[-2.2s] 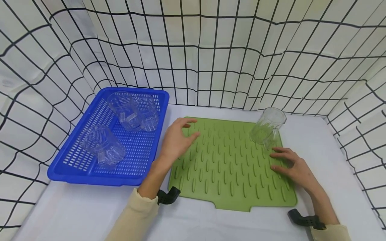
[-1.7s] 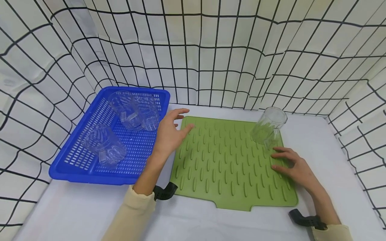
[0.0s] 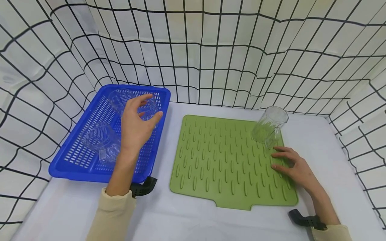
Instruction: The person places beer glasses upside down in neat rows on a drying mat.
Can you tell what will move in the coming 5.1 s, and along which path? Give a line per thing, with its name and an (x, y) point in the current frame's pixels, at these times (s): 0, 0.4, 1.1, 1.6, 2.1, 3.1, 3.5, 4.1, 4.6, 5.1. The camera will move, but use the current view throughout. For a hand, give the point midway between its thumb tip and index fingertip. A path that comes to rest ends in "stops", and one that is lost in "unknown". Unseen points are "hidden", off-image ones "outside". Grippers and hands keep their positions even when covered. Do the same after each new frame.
clear glass beer mug: (104, 142) (104, 142) (104, 142) (104, 142) (104, 142) (104, 142) (104, 142) (104, 142) (109, 139) (115, 134)
left hand: (150, 105) (144, 106) (132, 108) (123, 109) (116, 112) (106, 117) (101, 121) (102, 127) (104, 122) (98, 118)

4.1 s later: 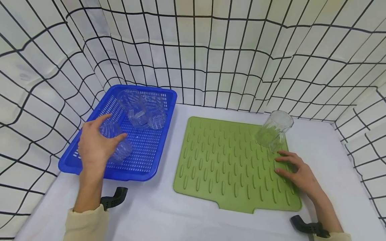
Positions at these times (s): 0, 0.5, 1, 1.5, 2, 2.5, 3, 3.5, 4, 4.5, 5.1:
clear glass beer mug: (113, 141) (118, 136) (124, 131) (129, 126) (135, 120) (146, 117) (153, 117) (163, 116) (171, 118) (178, 119) (184, 120)
left hand: (110, 125) (112, 120) (107, 116) (105, 112) (110, 108) (119, 107) (127, 105) (138, 105) (146, 107) (153, 108) (160, 109)

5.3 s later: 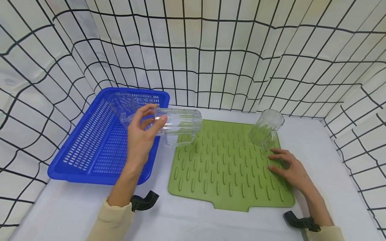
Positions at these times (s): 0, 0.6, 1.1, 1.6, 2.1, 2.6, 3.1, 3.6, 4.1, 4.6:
clear glass beer mug: (178, 122) (184, 122) (189, 121) (198, 123) (205, 124) (212, 126) (217, 128) (219, 128) (221, 126) (225, 122)
left hand: (155, 112) (161, 112) (166, 111) (175, 113) (182, 114) (190, 116) (193, 117) stops
right hand: (260, 162) (273, 149) (281, 137) (268, 133) (252, 131) (233, 130) (228, 128) (229, 128) (231, 125) (235, 122)

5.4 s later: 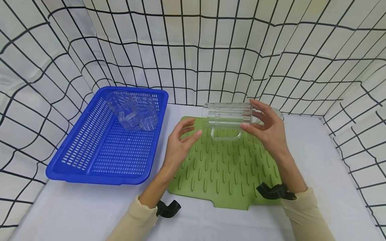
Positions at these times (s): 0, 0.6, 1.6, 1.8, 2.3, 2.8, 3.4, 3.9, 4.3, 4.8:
clear glass beer mug: (228, 115) (230, 113) (233, 113) (234, 114) (235, 117) (235, 121) (235, 124) (234, 124) stops
left hand: (191, 125) (189, 132) (188, 143) (188, 144) (188, 147) (189, 150) (190, 153) unknown
right hand: (239, 114) (239, 111) (236, 109) (235, 110) (234, 110) (230, 113) (228, 116) (226, 115) (224, 115) (221, 115)

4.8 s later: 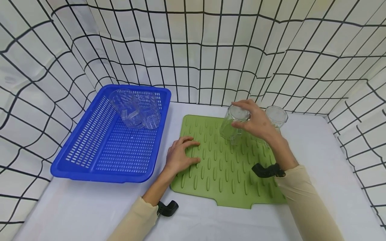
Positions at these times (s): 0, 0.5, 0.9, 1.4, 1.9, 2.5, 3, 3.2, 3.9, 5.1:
right hand: (224, 114) (223, 113) (223, 113) (223, 113) (228, 107) (240, 109) (248, 114) (250, 116) (263, 128) (267, 145)

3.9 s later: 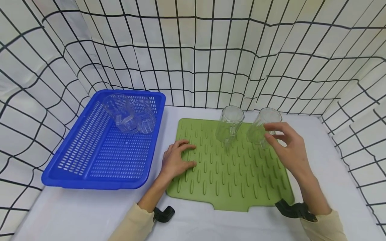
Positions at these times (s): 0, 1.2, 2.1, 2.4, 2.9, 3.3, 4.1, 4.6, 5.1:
left hand: (188, 154) (188, 155) (188, 155) (188, 154) (188, 155) (188, 155) (189, 146) (189, 135) (188, 126)
right hand: (258, 130) (263, 147) (259, 154) (257, 156) (256, 159) (256, 160) stops

